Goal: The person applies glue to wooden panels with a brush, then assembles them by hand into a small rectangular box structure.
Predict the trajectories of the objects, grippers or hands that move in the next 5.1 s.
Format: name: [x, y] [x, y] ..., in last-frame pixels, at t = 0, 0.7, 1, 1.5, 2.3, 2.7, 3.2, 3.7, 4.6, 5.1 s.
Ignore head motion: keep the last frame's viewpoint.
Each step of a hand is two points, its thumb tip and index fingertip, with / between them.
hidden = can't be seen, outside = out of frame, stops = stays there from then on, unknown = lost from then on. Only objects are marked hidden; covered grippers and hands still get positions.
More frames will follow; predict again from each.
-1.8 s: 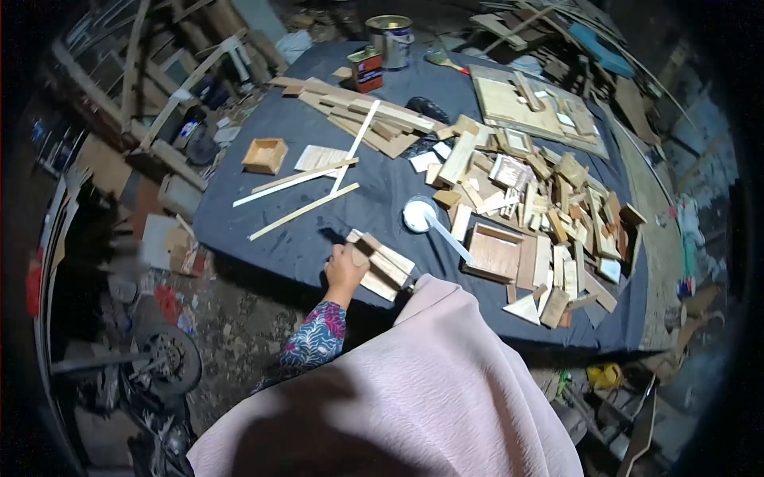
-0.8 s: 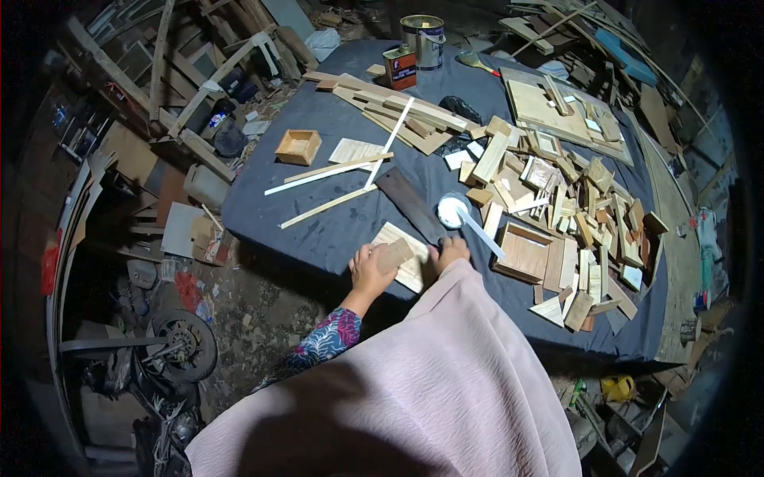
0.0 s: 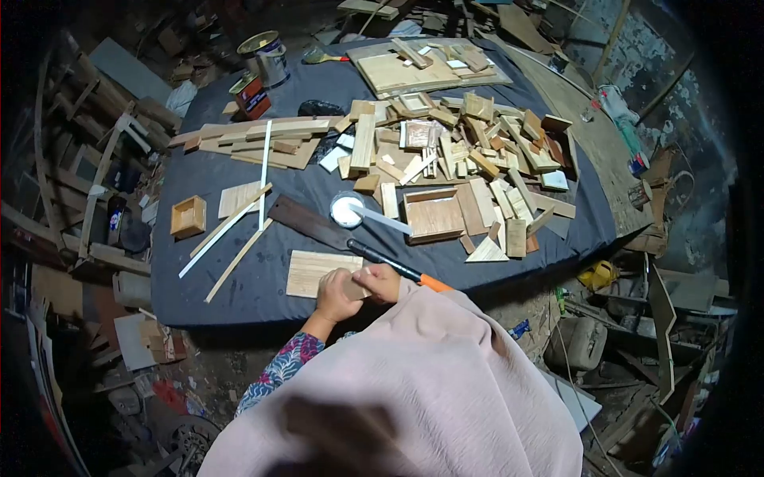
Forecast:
hand saw with black and orange handle: [353, 244] [353, 244] [353, 244] [353, 244] [353, 244] [353, 244] [353, 244] [351, 245] [574, 221] [584, 205]
small narrow wooden panel: [356, 287] [370, 280] [363, 284] [367, 287] [364, 289] [373, 300] [363, 284] [317, 300] [373, 277] [421, 267]
left hand: [360, 293]/[351, 277] [382, 291]/[359, 273] [374, 296]/[350, 276] [380, 300]/[360, 284] [352, 265]/[379, 281] [372, 274]/[387, 296] [353, 300]/[328, 274] [324, 304]/[320, 302] [374, 284]/[369, 280] [424, 274]/[415, 272]
right hand: [356, 271]/[357, 286] [376, 255]/[381, 265] [371, 260]/[369, 272] [372, 252]/[372, 272] [479, 239]/[478, 243] [381, 286]/[379, 279] [377, 274]/[379, 270] [380, 260]/[384, 253] [551, 252]/[561, 251] [573, 217]/[578, 220]

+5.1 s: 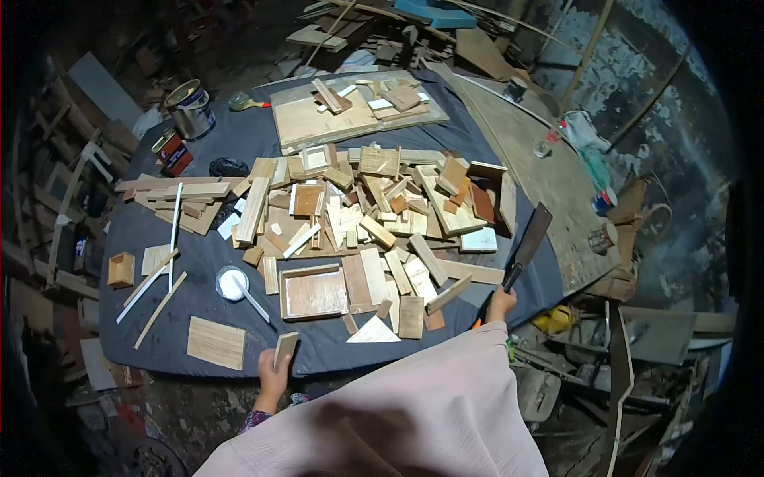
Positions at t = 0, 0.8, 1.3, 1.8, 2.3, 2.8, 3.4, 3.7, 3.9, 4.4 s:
small narrow wooden panel: [285, 351] [294, 360] [276, 366] [227, 371] [215, 322] [216, 310] [216, 311] [213, 313] [213, 324] [240, 335]
flat white glue spreader stick: [255, 304] [255, 304] [255, 304] [246, 283] [233, 295] [240, 295] [248, 289] [270, 280] [285, 283] [386, 302]
left hand: [287, 358]/[280, 355] [298, 365]/[294, 366] [271, 371]/[269, 364] [218, 365]/[231, 370] [203, 320]/[216, 313] [204, 307]/[218, 300] [205, 307]/[218, 302] [202, 311]/[215, 304] [204, 319]/[219, 316] [230, 328]/[243, 332]
right hand: [499, 284]/[507, 286] [493, 268]/[506, 268] [318, 310]/[313, 300] [237, 288]/[238, 284] [219, 302]/[216, 295] [223, 300]/[220, 296] [235, 295]/[235, 292] [264, 278]/[264, 277] [291, 284]/[285, 288] [390, 303]/[390, 304]

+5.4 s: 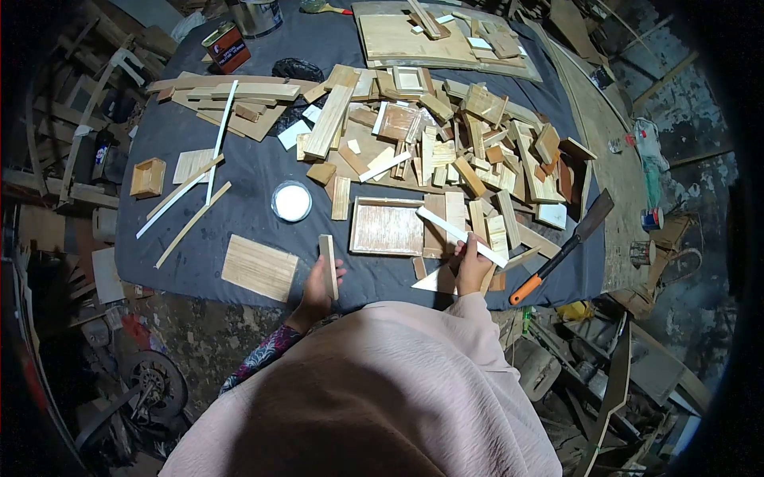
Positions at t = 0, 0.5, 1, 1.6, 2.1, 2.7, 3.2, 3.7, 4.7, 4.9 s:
small narrow wooden panel: [328, 267] [327, 270] [325, 273] [323, 273] [322, 273] [321, 273] [320, 274] [321, 274] [313, 278] [300, 282]
flat white glue spreader stick: [463, 236] [460, 219] [457, 205] [455, 205] [454, 198] [445, 199] [459, 220] [463, 220] [434, 223] [360, 222]
right hand: [472, 236]/[469, 235] [467, 212]/[465, 217] [465, 192]/[463, 202] [459, 196]/[457, 203] [456, 187]/[455, 194] [443, 189]/[446, 195] [462, 211]/[459, 216] [469, 217]/[467, 218] [447, 221]/[443, 220] [361, 223]/[361, 219]

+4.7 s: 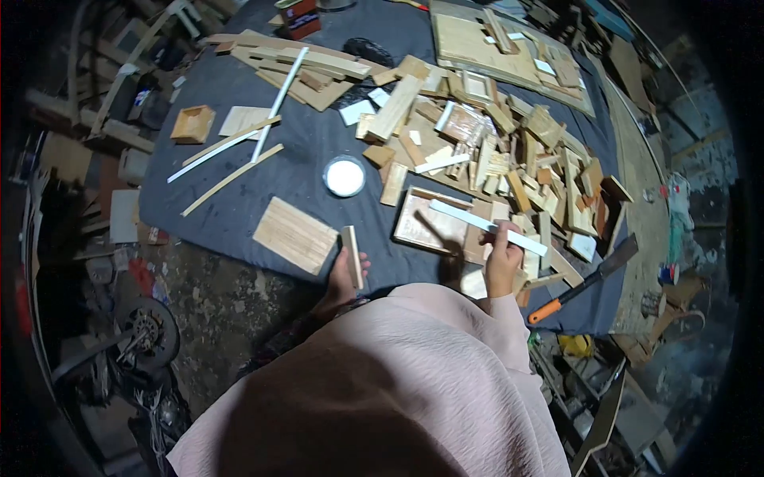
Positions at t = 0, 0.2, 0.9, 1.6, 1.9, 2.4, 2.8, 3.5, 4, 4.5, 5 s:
small narrow wooden panel: [352, 256] [339, 258] [311, 255] [326, 256] [334, 256] [352, 257] [355, 258] [361, 257] [363, 257] [366, 256] [377, 252]
flat white glue spreader stick: [488, 227] [420, 209] [390, 196] [412, 206] [486, 251] [503, 257] [499, 248] [495, 243] [492, 242] [493, 241] [503, 245]
left hand: [341, 247]/[358, 251] [328, 248]/[344, 248] [301, 246]/[318, 249] [318, 246]/[333, 250] [325, 247]/[341, 250] [343, 246]/[357, 249] [345, 247]/[361, 251] [351, 247]/[367, 252] [354, 246]/[371, 253] [356, 246]/[372, 251] [372, 241]/[386, 235]
right hand: [501, 227]/[496, 225] [422, 211]/[421, 207] [402, 193]/[400, 194] [435, 212]/[425, 211] [504, 264]/[497, 259] [512, 261]/[511, 260] [503, 250]/[502, 248] [497, 243]/[496, 241] [492, 237]/[492, 236] [492, 237]/[492, 235] [503, 239]/[502, 238]

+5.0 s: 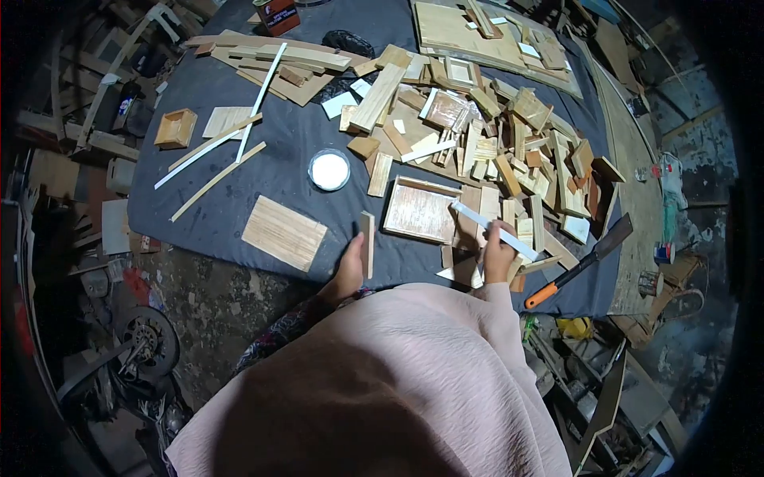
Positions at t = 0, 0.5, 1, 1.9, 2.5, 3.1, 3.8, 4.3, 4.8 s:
small narrow wooden panel: [366, 244] [373, 243] [374, 242] [371, 238] [374, 237] [386, 200] [363, 217] [305, 207] [302, 193]
flat white glue spreader stick: [494, 230] [497, 239] [498, 237] [501, 244] [502, 243] [506, 245] [487, 235] [384, 190] [340, 176]
left hand: [360, 234]/[374, 227] [364, 233]/[380, 229] [366, 231]/[380, 231] [367, 226]/[381, 223] [366, 227]/[382, 225] [379, 189]/[389, 191] [355, 204]/[371, 203] [291, 200]/[306, 195] [289, 185]/[308, 187]
right hand: [495, 225]/[493, 223] [507, 238]/[504, 237] [509, 236]/[505, 235] [514, 246]/[507, 245] [515, 245]/[508, 243] [520, 244]/[512, 242] [485, 232]/[485, 228] [376, 193]/[377, 186] [335, 173]/[336, 172]

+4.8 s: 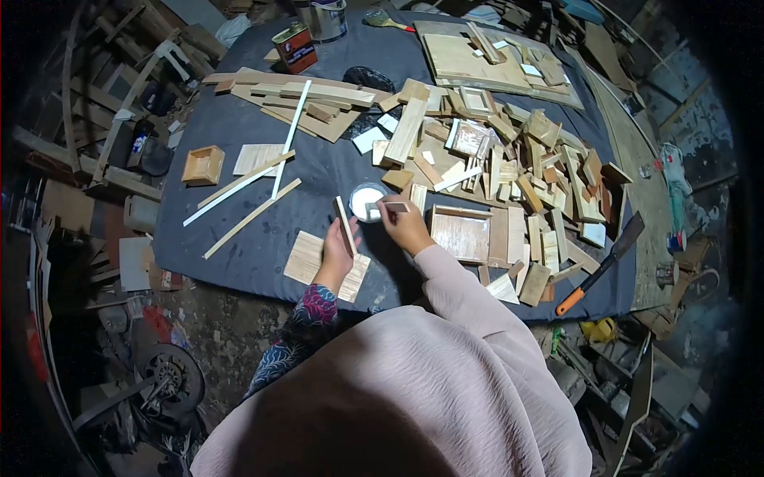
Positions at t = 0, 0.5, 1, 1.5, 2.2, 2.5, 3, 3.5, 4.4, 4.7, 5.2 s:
small narrow wooden panel: [346, 227] [347, 240] [382, 260] [390, 264] [389, 265] [387, 266] [389, 268] [344, 284] [361, 276] [370, 274] [375, 278]
flat white glue spreader stick: [388, 207] [441, 213] [534, 253] [529, 244] [528, 229] [524, 235] [508, 215] [405, 204] [539, 244] [536, 232] [526, 228]
left hand: [334, 219]/[352, 220] [338, 233]/[351, 239] [374, 252]/[386, 261] [382, 257]/[394, 267] [381, 258]/[393, 266] [380, 260]/[392, 268] [378, 263]/[392, 269] [335, 278]/[350, 283] [353, 270]/[367, 278] [362, 268]/[376, 276] [367, 274]/[383, 276]
right hand: [383, 205]/[384, 204] [459, 210]/[447, 212] [539, 250]/[536, 250] [528, 238]/[526, 239] [523, 223]/[522, 224] [520, 229]/[519, 230] [506, 206]/[502, 208] [392, 204]/[391, 204] [528, 239]/[523, 237] [526, 226]/[521, 226] [515, 225]/[513, 228]

